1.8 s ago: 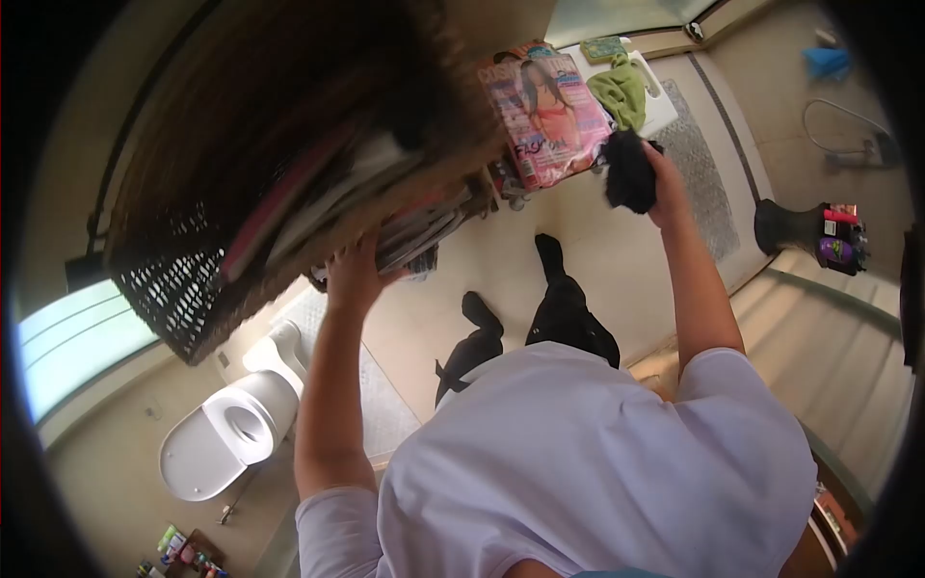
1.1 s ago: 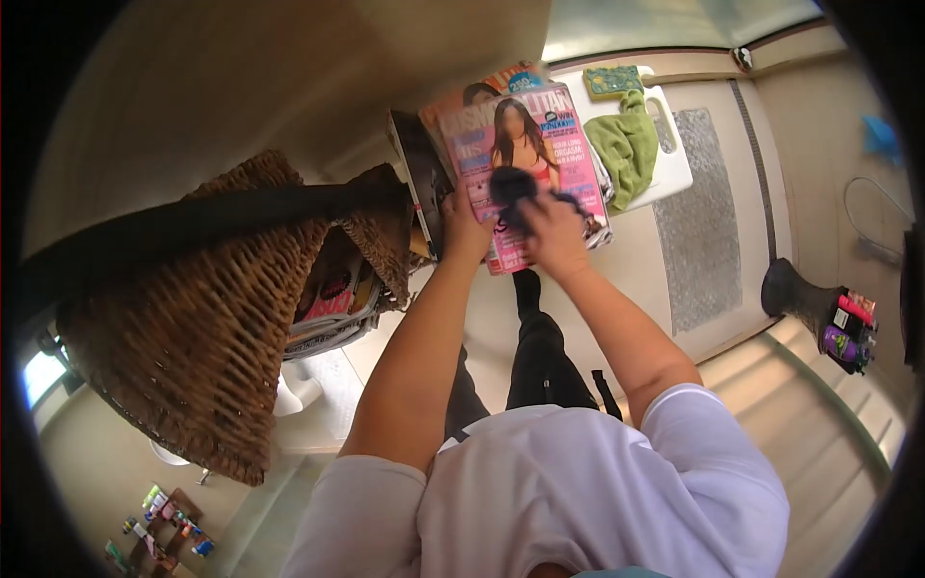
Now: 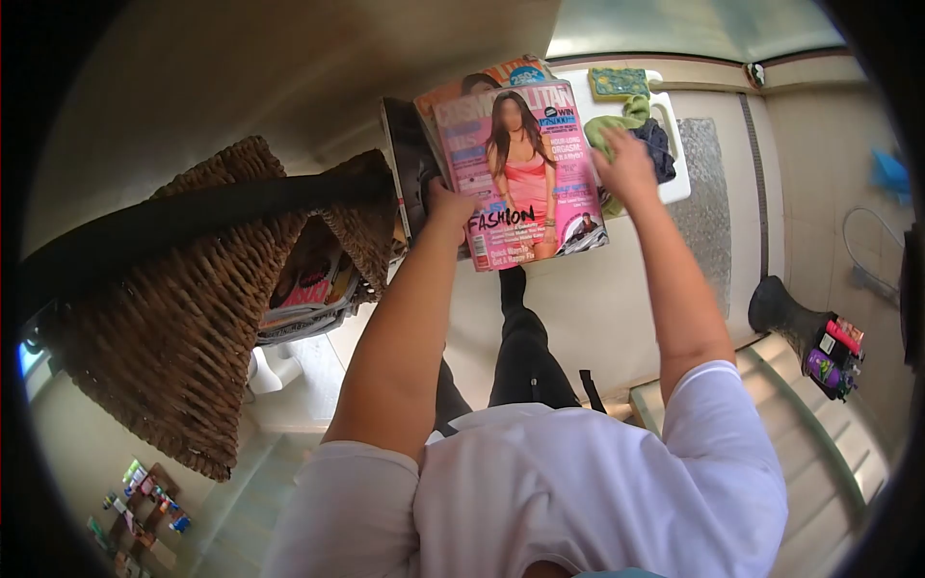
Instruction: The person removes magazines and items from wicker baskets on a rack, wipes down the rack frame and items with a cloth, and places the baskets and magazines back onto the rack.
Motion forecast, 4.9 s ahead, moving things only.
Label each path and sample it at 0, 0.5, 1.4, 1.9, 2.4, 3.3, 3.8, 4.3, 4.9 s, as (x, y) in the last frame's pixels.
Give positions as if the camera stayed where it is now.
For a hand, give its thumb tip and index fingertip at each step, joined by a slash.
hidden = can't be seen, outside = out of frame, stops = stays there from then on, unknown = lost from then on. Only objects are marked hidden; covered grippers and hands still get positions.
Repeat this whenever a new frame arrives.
dark cleaning cloth: (655, 149) (655, 149) (655, 149) (655, 149) (655, 149) (642, 144) (475, 207) (459, 278) (483, 129)
magazine stack with pink Cosmopolitan cover: (517, 171) (519, 180) (570, 130) (568, 176) (523, 170) (495, 209) (496, 199) (490, 196) (487, 215)
left hand: (483, 201)/(451, 179) (472, 186)/(448, 184) (472, 141)/(426, 74) (505, 217)/(477, 170) (426, 178)/(399, 136) (453, 248)/(418, 223) (452, 245)/(421, 222) (443, 240)/(410, 218) (452, 251)/(417, 232)
right hand: (592, 154)/(605, 131) (557, 164)/(563, 160) (642, 139)/(649, 102) (598, 194)/(606, 163) (613, 213)/(657, 166) (638, 165)/(645, 143) (478, 258)/(471, 231) (471, 291)/(463, 260) (510, 140)/(494, 118)

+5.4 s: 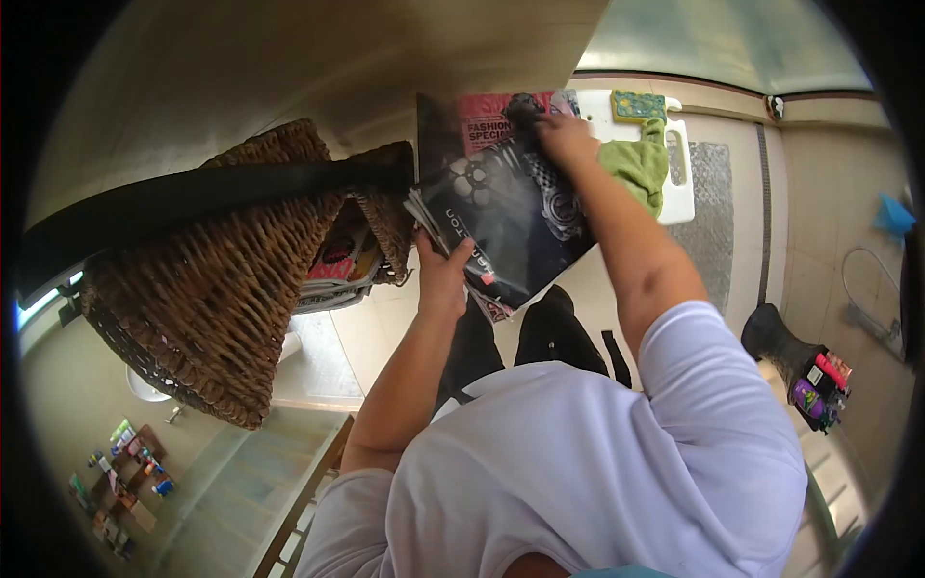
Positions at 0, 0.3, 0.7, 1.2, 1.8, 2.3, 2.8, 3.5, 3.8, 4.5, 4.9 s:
dark cleaning cloth: (528, 118) (451, 135) (665, 106) (561, 153) (551, 221) (668, 248) (681, 221) (701, 170) (609, 135) (636, 229) (619, 199)
magazine stack with pink Cosmopolitan cover: (506, 220) (526, 223) (440, 263) (511, 217) (501, 223) (574, 251) (618, 187) (555, 204) (571, 252) (563, 221) (539, 186)
left hand: (470, 242)/(440, 219) (485, 240)/(449, 204) (452, 254)/(393, 175) (473, 237)/(442, 196) (476, 226)/(444, 190) (550, 345)/(593, 330) (556, 329)/(560, 282) (526, 273)/(514, 226) (529, 303)/(520, 251) (523, 164)/(514, 125) (498, 168)/(479, 158)
right hand: (540, 124)/(540, 121) (489, 163)/(474, 135) (500, 210)/(502, 118) (558, 144)/(555, 141) (536, 237)/(542, 236) (676, 212)/(615, 208) (680, 213)/(665, 175) (680, 202)/(689, 122) (598, 174)/(597, 136) (630, 207)/(616, 183) (605, 177)/(596, 175)

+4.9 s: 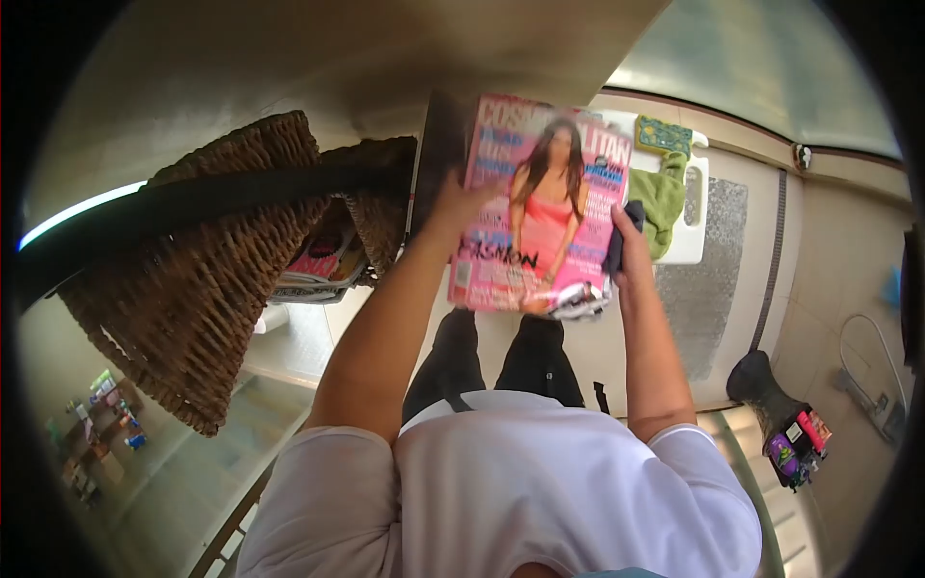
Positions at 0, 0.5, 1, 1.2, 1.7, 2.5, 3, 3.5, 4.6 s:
dark cleaning cloth: (624, 234) (604, 198) (607, 200) (608, 199) (626, 225) (88, 474) outside outside hidden
magazine stack with pink Cosmopolitan cover: (542, 207) (536, 177) (540, 178) (541, 177) (496, 215) stops
white and pink printed paper packet: hidden hidden (131, 336) (131, 336) (131, 336) (76, 435) hidden hidden hidden
blue and white Skyjet magazine: hidden hidden hidden hidden (177, 335) (177, 335) (202, 348) (202, 261) (90, 361)
left hand: (501, 182)/(484, 168) (509, 165)/(481, 163) (516, 176)/(467, 169) (511, 161)/(456, 163) (233, 508)/(238, 485) (60, 397)/(44, 383) (160, 412)/(150, 392) (149, 336)/(141, 314) (77, 443)/(66, 436)
right hand: (614, 208)/(605, 203) (586, 189)/(604, 194) (594, 182)/(598, 185) (593, 179)/(599, 183) (635, 201)/(643, 198) (119, 469)/(62, 447) unknown

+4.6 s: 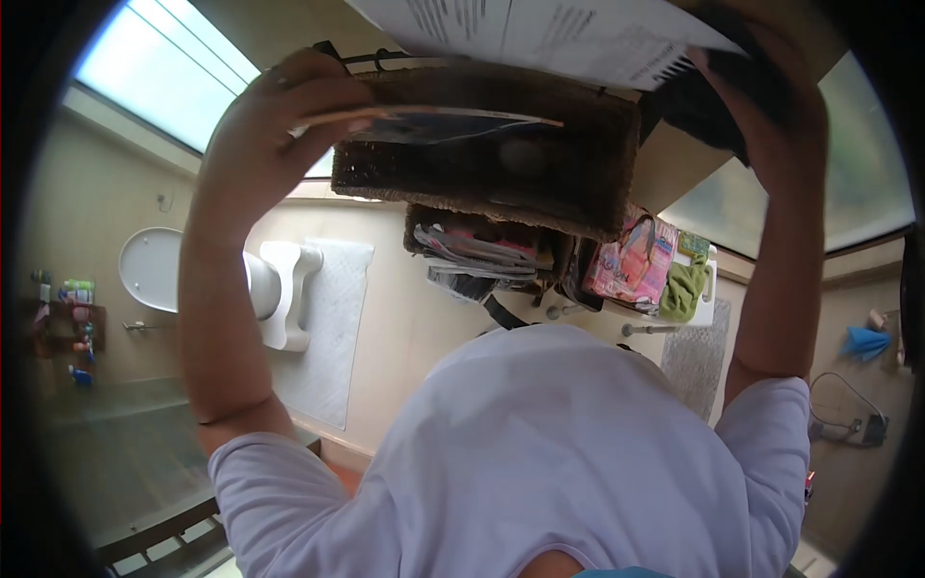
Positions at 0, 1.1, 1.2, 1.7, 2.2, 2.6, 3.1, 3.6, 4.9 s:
dark cleaning cloth: (704, 101) (739, 15) outside (679, 61) (723, 180) (780, 287) (773, 326) (770, 268) (783, 261)
white and pink printed paper packet: (556, 32) outside outside outside (723, 38) (824, 132) (811, 180) (780, 93) (756, 73)
blue and white Skyjet magazine: (434, 124) (486, 79) (497, 89) (545, 56) (720, 85) (821, 216) (807, 259) (800, 177) (788, 164)
brush in red blister pack: hidden hidden hidden hidden hidden hidden hidden (530, 119) (467, 67)
left hand: (352, 121)/(355, 93) (441, 23)/(435, 15) outside outside (634, 28)/outside (519, 144)/(518, 145) (548, 149)/(551, 140) (482, 119)/(503, 96) (439, 56)/(446, 22)
right hand: (710, 83)/(713, 17) outside (533, 30)/outside (720, 41)/(671, 16) (759, 106)/(719, 61) (828, 253)/(817, 223) (812, 292)/(804, 267) (812, 225)/(799, 193) (807, 210)/(802, 184)

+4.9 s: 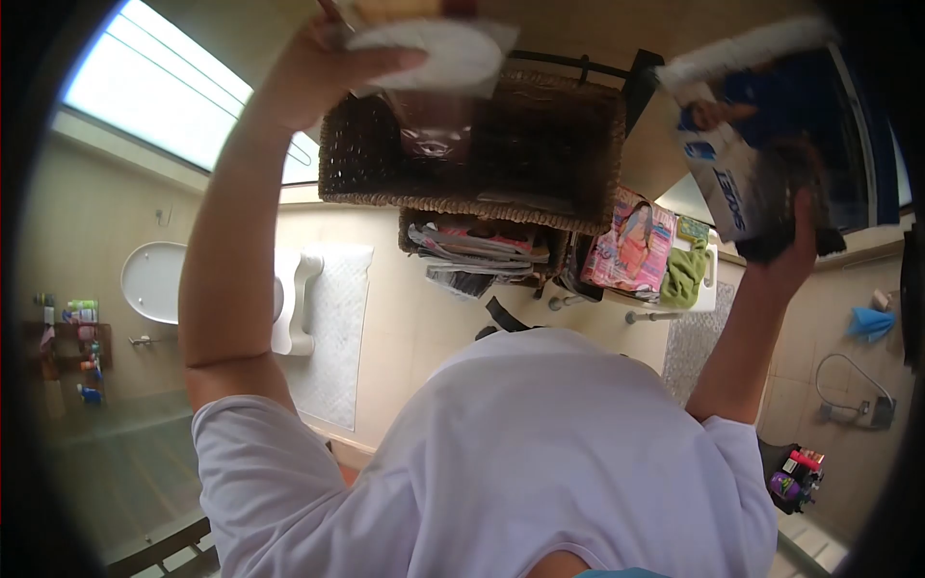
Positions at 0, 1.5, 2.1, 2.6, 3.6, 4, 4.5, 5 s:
dark cleaning cloth: (781, 246) (768, 264) (645, 270) (656, 283) stops
blue and white Skyjet magazine: (781, 144) (749, 186) (615, 222) (611, 229) stops
brush in red blister pack: (431, 69) (766, 237) (639, 249) (633, 258) stops
brown wicker basket: (474, 149) (474, 149) (474, 149) (463, 160) (492, 251) (537, 331) (475, 388) (389, 380)
blue booklet: hidden hidden (527, 199) (527, 199) (543, 298) (589, 370) (514, 389) (425, 355)
left hand: (405, 60)/(412, 24) (810, 153)/(815, 106) (480, 139)/(470, 103) (358, 92)/(340, 75) (328, 225)/(333, 197) (439, 359)/(452, 336) (397, 372)/(427, 357) (297, 380)/(317, 358)
right hand: (803, 192)/(797, 165) (786, 230)/(776, 208) (644, 243)/(638, 251) (644, 166)/(649, 145) (656, 213)/(670, 174) (698, 324)/(717, 297) (546, 422)/(545, 398) (451, 374)/(424, 365)

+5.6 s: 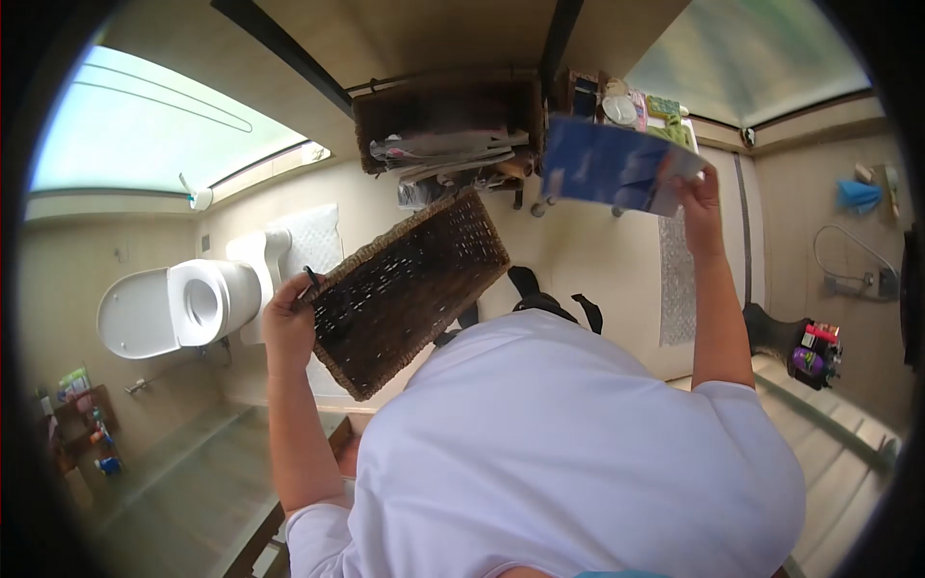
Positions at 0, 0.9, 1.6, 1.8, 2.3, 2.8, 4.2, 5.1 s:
brown wicker basket: (408, 292) (443, 302) (419, 346) (428, 330) (448, 301) (435, 310) (438, 333) (429, 316)
translucent plastic strap: hidden hidden hidden (447, 250) (553, 134) (618, 62) hidden hidden
left hand: (306, 314)/(317, 281) (358, 344)/(354, 311) (339, 373)/(329, 337) (348, 362)/(338, 325) (361, 347)/(355, 309) (361, 361)/(350, 328) (366, 381)/(351, 346) (354, 373)/(340, 338)
right hand: (673, 184)/(685, 161) (503, 217)/(493, 208) (443, 284)/(425, 287) (466, 253)/(449, 260) (587, 100)/(567, 92) (622, 42)/(605, 29) (387, 376)/(375, 379) (603, 110)/(599, 97)

